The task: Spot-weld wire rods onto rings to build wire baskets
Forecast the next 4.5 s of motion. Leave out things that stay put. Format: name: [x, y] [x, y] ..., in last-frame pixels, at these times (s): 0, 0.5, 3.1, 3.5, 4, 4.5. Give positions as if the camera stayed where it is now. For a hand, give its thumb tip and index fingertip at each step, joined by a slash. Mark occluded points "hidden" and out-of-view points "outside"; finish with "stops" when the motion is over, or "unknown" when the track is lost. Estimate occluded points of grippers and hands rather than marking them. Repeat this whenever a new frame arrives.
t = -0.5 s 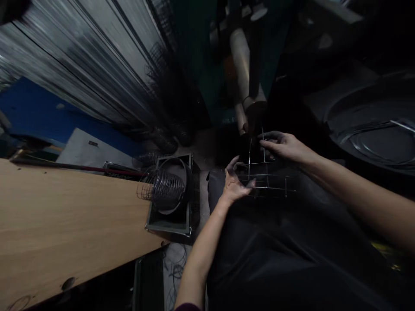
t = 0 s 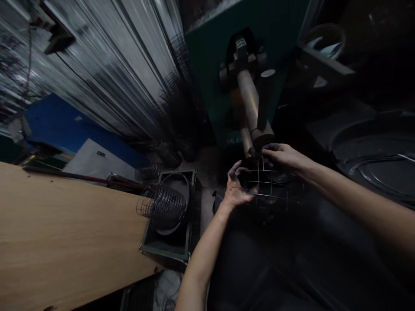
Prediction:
round wire basket: [267, 186] [262, 178] [261, 180] [254, 179] stops
left hand: [263, 188]/[243, 165] [261, 181]/[237, 155] [255, 174]/[235, 151] [238, 191]/[215, 168] [256, 228]/[242, 207] [350, 217]/[349, 197]

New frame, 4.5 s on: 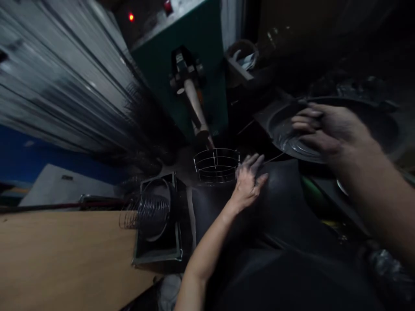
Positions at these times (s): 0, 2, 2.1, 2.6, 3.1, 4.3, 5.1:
round wire basket: [217, 167] [218, 166] [219, 168] [225, 177] [252, 211] [246, 203] [245, 199]
curved wire rod: hidden hidden hidden hidden [238, 151] [238, 152] [225, 152]
curved wire rod: [276, 157] hidden hidden [223, 149] [237, 147] [244, 155] [230, 151]
left hand: [265, 178]/[266, 165] [203, 164]/[187, 150] [203, 164]/[187, 150] [215, 177]/[205, 162] [218, 184]/[205, 164] [230, 177]/[232, 180] [231, 215]/[228, 197]
right hand: [314, 105]/[329, 110] [205, 136]/[211, 138] unknown

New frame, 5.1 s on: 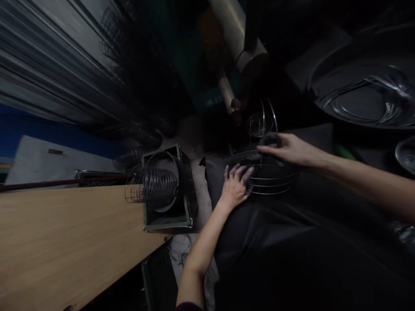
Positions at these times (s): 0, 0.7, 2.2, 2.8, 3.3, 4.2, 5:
round wire basket: [267, 173] [266, 175] [264, 184] [267, 181] [260, 149] [247, 127] [247, 130]
curved wire rod: [263, 111] [254, 110] [246, 138] [261, 125] [258, 80] hidden hidden
curved wire rod: [272, 109] [267, 109] [251, 137] [268, 124] [267, 77] hidden [257, 97]
left hand: [252, 191]/[251, 171] [270, 195]/[267, 168] [234, 133]/[237, 132] [265, 198]/[267, 182] [259, 153]/[244, 138] [243, 135]/[223, 119] [239, 132]/[222, 118]
right hand: [250, 147]/[258, 147] [270, 138]/[269, 146] [272, 172]/[269, 179] [273, 167]/[272, 165] [249, 111]/[258, 109] [234, 97]/[242, 92] [241, 77]/[247, 85]

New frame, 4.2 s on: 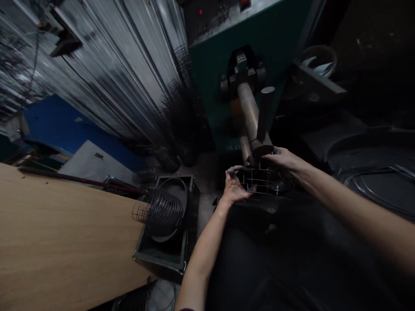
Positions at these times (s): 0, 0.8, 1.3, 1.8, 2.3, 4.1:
round wire basket: [261, 181] [260, 185] [258, 182] [253, 183] [262, 193] [294, 302]
curved wire rod: hidden hidden hidden hidden [272, 155] [261, 186]
curved wire rod: hidden [273, 160] [275, 160] [278, 160] [281, 160] [266, 185]
left hand: [257, 188]/[241, 169] [254, 183]/[240, 168] [247, 183]/[229, 167] [244, 180]/[226, 163] [244, 205]/[238, 171] [248, 191]/[251, 185]
right hand: [253, 155]/[260, 153] [260, 143]/[265, 149] [250, 149]/[258, 151] [249, 150]/[253, 149] [274, 141]/[274, 150] [278, 194]/[265, 182]

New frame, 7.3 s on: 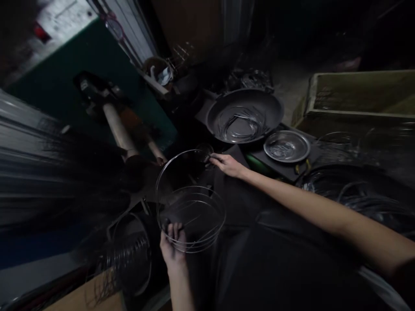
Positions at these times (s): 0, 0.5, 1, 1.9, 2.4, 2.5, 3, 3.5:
round wire basket: [193, 219] [181, 207] [165, 204] [160, 200] [162, 200] [163, 200] [165, 199] [158, 197]
curved wire rod: [182, 155] [179, 161] [171, 169] [166, 170] [166, 172] [167, 172] [165, 172] [158, 174]
curved wire rod: [184, 151] [191, 160] [177, 171] [172, 171] [172, 173] [172, 173] [171, 175] [165, 176]
right hand: [215, 159]/[209, 161] [280, 149]/[285, 151] unknown

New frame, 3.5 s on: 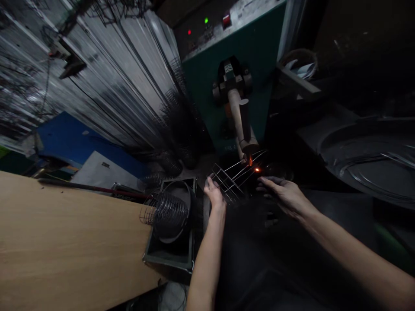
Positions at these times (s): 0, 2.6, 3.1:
round wire basket: [227, 183] [229, 200] [231, 196]
curved wire rod: [239, 163] [250, 179] [256, 175]
curved wire rod: [245, 169] [258, 184] [262, 182]
left hand: [208, 174]/[214, 174] [213, 192]/[219, 194] [214, 191]/[219, 191]

